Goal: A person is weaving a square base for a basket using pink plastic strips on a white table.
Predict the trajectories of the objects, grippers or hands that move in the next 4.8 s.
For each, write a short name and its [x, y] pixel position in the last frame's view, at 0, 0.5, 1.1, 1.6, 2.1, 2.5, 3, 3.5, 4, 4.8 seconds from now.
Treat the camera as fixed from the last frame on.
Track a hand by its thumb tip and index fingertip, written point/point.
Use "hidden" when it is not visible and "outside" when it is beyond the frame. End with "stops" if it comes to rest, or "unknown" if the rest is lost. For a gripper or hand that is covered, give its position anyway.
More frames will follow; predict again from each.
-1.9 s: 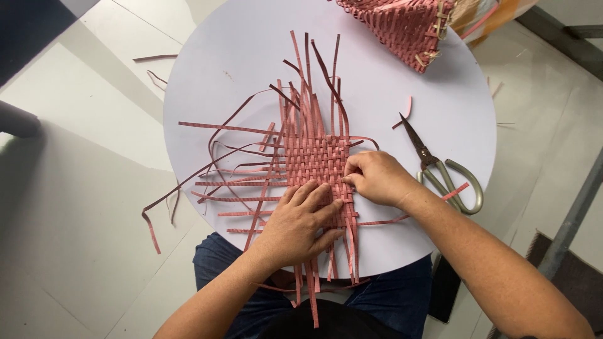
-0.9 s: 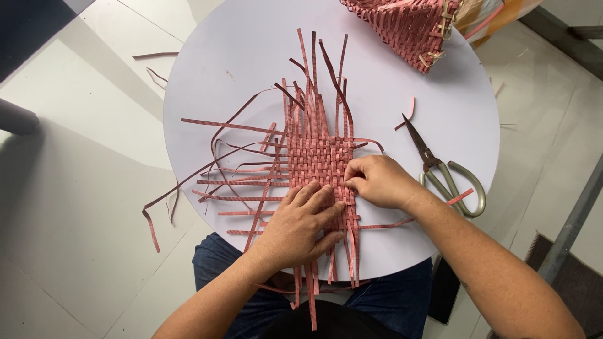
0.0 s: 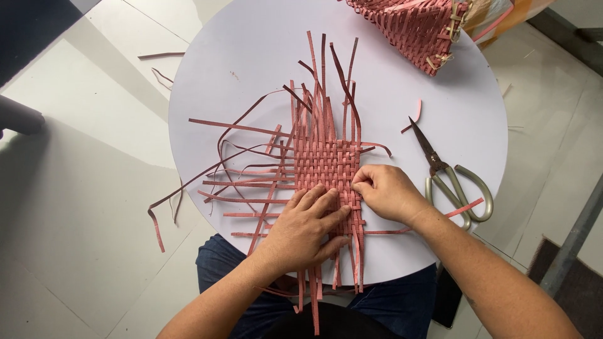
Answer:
left hand: [347, 241]/[347, 210] [348, 242]/[347, 210] [341, 216]/[343, 203] [338, 199]/[339, 186] [335, 191]/[333, 190] [338, 196]/[339, 185] [333, 185]/[334, 184] [342, 185]/[342, 180] [339, 188]/[339, 181] [340, 186]/[345, 175]

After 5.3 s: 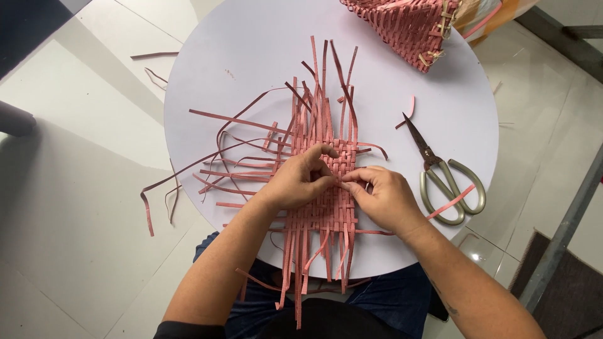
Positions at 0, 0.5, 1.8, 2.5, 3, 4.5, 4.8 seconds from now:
pink woven square base with loose strip ends: [322, 185] [323, 187] [350, 156] [357, 158] [361, 158] [357, 165] [360, 168]
left hand: [332, 181]/[336, 159] [334, 177]/[335, 153] [348, 178]/[349, 168] [341, 183]/[345, 175] [350, 185]/[354, 180] [342, 182]/[346, 170] [351, 190]/[355, 179]
right hand: [346, 184]/[341, 179] [337, 181]/[331, 184] [362, 162]/[365, 164] [372, 191]/[371, 178] [377, 171]/[378, 181] [374, 184]/[375, 186] [379, 187]/[379, 189]

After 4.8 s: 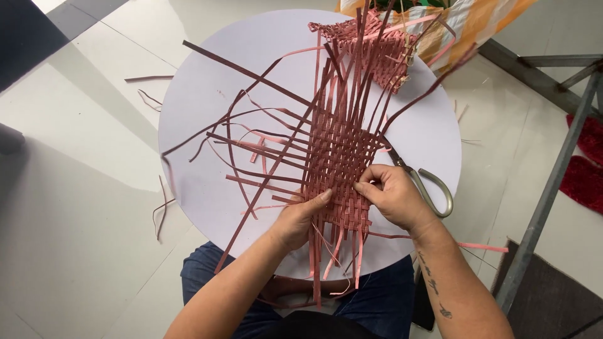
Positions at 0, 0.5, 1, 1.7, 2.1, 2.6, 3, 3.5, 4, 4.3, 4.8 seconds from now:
pink woven square base with loose strip ends: [340, 171] [339, 172] [331, 177] [325, 170] [327, 170] [326, 172] [334, 175] [338, 177] [331, 173] stops
left hand: [332, 190]/[336, 182] [330, 196]/[330, 186] [339, 187]/[334, 175] [334, 177]/[327, 165] [333, 180]/[328, 168] [334, 180]/[327, 168] [339, 187]/[335, 173] [342, 193]/[342, 179] [337, 185]/[335, 172] stops
right hand: [357, 187]/[356, 189] [353, 180]/[354, 185] [337, 197]/[337, 201] [346, 185]/[345, 192] [342, 184]/[340, 190] [346, 183]/[349, 193] [348, 194]/[353, 202] [351, 200]/[354, 207] [352, 188]/[351, 183] [349, 195]/[360, 187] [348, 190]/[361, 185]

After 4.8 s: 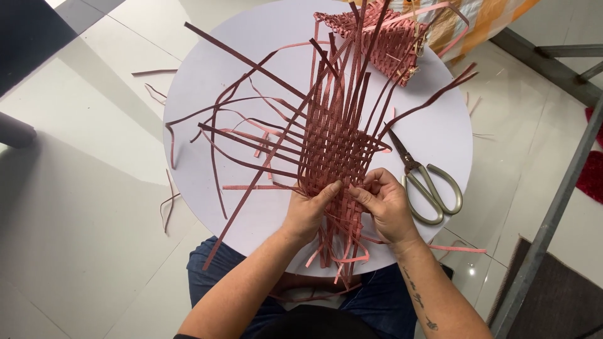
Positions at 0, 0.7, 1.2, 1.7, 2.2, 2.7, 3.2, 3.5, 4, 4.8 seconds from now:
pink woven square base with loose strip ends: [337, 169] [338, 166] [331, 177] stops
left hand: [342, 181]/[341, 168] [333, 185]/[330, 170] [306, 237]/[298, 239] [333, 187]/[335, 175] [332, 187]/[333, 173] [332, 185]/[334, 174] [331, 187]/[325, 179] [327, 183]/[322, 179] [334, 184]/[334, 176] [338, 184]/[324, 185]
right hand: [352, 187]/[366, 181] [360, 179]/[361, 177] [356, 185]/[361, 187] [354, 175]/[356, 176] [350, 180]/[355, 179] [348, 179]/[354, 175] [351, 174]/[352, 169] [353, 177]/[363, 165] [353, 188]/[346, 185] [361, 192]/[350, 183]

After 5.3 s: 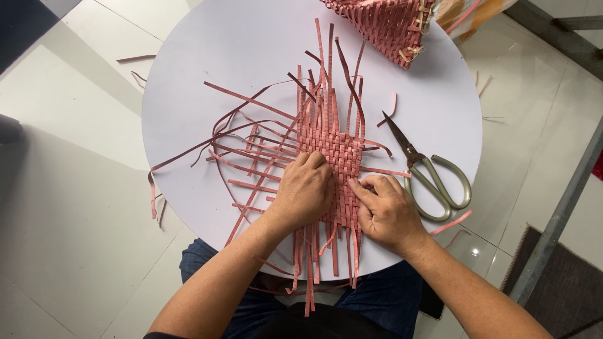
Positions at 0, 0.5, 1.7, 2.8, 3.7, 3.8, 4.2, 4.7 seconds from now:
left hand: [332, 181]/[324, 180] [331, 178]/[325, 180] [323, 174]/[325, 163] [352, 198]/[352, 167] [354, 215]/[356, 170] [353, 217]/[357, 172] [353, 216]/[351, 179] [349, 217]/[348, 184]
right hand: [364, 200]/[349, 182] [364, 200]/[351, 184] [353, 206]/[346, 184] [390, 187]/[399, 168] [339, 257]/[350, 220] [340, 260]/[350, 222] [370, 225]/[384, 195] [405, 183]/[402, 174]

